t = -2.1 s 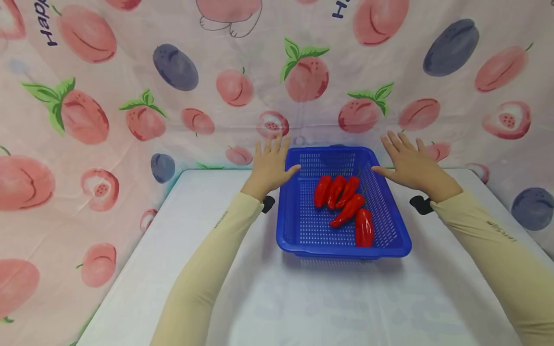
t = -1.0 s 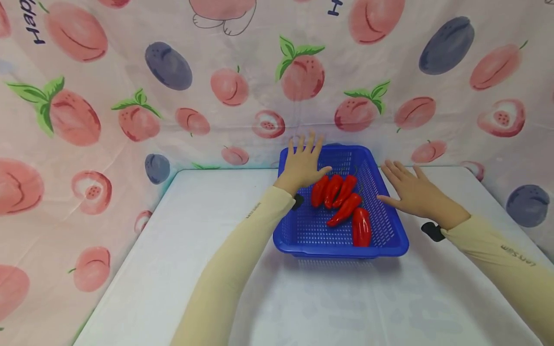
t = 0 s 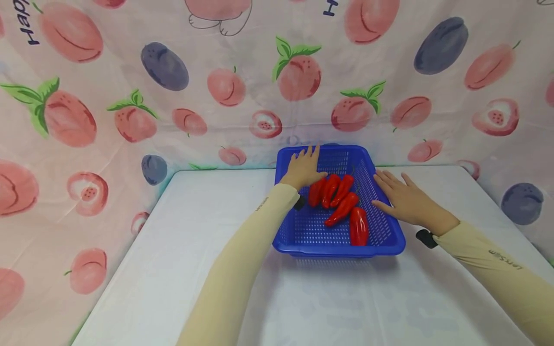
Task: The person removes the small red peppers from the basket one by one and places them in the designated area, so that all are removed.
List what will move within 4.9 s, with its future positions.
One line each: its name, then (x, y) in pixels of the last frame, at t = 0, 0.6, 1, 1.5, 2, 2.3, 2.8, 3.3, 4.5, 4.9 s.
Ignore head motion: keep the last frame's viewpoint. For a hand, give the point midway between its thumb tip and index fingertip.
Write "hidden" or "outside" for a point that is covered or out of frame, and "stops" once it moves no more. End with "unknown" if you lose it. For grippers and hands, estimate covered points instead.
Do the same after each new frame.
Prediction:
small red pepper: (316, 191) (316, 191) (316, 191) (316, 191) (316, 191) (316, 191) (316, 191) (316, 191) (313, 184) (313, 180)
left hand: (324, 159) (315, 162) (317, 170) (317, 178) (315, 178) (316, 183) (314, 186) (317, 186) (314, 183) (314, 179)

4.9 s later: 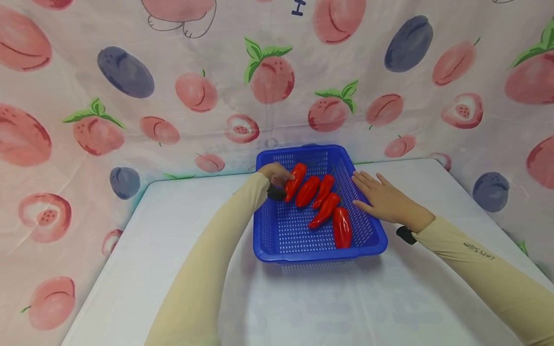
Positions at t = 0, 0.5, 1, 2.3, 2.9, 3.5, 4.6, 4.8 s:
small red pepper: (295, 182) (302, 172) (303, 163) (253, 154) (216, 165) (212, 182) (228, 202) (229, 205)
left hand: (295, 181) (302, 166) (303, 157) (251, 148) (214, 158) (211, 176) (226, 198) (226, 200)

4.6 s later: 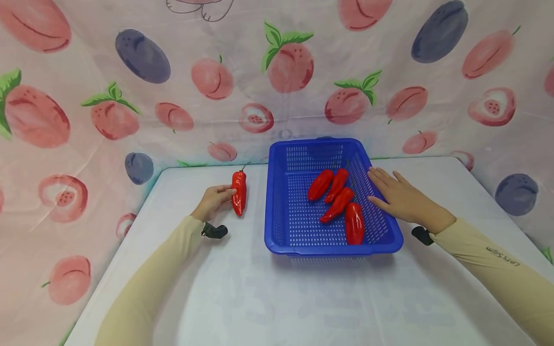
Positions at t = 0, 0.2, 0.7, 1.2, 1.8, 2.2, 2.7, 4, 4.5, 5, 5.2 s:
left hand: (237, 188) (238, 190) (237, 190) (238, 191) (239, 191) (239, 192) (238, 192) (228, 172) (233, 159) (247, 149) (256, 148)

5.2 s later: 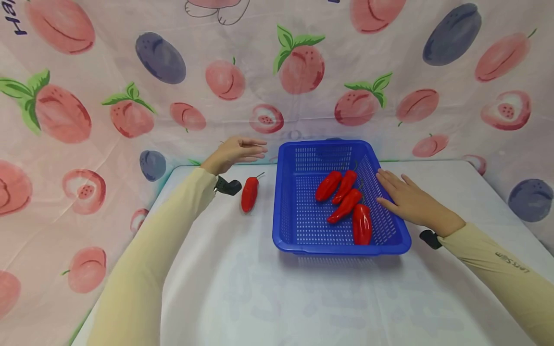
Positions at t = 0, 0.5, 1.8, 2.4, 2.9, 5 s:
left hand: (266, 147) (291, 150) (321, 163) (327, 168) (332, 169) (332, 184)

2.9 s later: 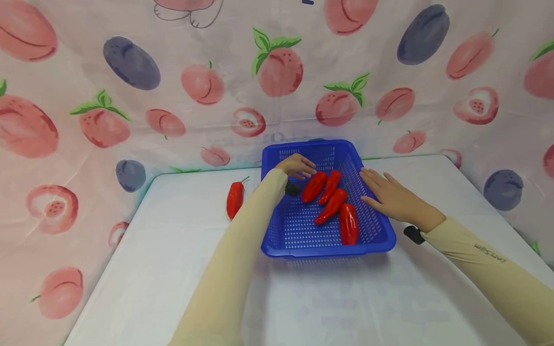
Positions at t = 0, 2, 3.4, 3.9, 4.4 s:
small red pepper: (313, 186) (315, 187) (315, 186) (313, 179) (315, 171)
left hand: (317, 170) (318, 184) (318, 183) (316, 174) (316, 165)

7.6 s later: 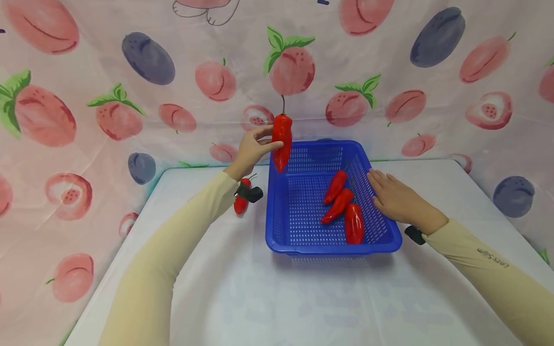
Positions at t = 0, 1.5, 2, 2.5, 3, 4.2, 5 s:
small red pepper: (281, 143) (233, 167) (227, 171) (221, 180) (221, 187) (222, 194) (224, 194)
left hand: (282, 134) (233, 157) (226, 163) (219, 171) (219, 179) (222, 187) (223, 188)

